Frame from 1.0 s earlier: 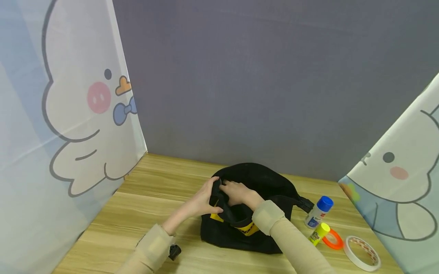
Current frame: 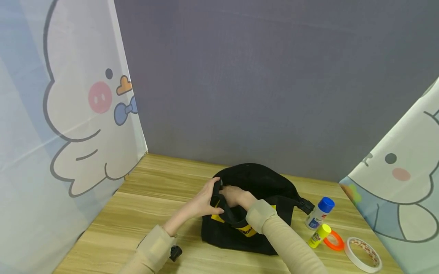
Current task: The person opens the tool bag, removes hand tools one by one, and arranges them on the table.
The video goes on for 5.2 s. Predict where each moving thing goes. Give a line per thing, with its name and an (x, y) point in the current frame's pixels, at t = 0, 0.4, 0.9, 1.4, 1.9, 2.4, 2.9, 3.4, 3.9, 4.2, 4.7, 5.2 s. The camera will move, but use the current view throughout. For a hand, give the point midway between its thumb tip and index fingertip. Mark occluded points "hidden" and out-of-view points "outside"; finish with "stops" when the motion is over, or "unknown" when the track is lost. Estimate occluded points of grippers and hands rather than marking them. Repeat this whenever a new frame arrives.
teal utility knife: hidden hidden hidden hidden (235, 202) (240, 198) (243, 192) (253, 186) (277, 189) (294, 197) (319, 217) (329, 239)

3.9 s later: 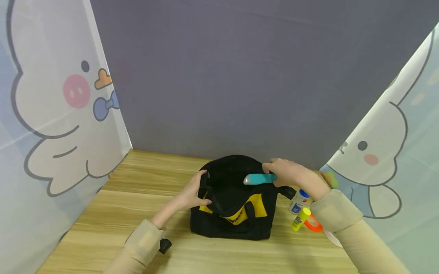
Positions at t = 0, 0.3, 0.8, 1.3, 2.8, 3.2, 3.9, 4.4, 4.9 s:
teal utility knife: (261, 179) (276, 185) (300, 203) (308, 222) (301, 241) stops
right hand: (274, 183) (289, 191) (313, 211) (323, 233) (315, 253) stops

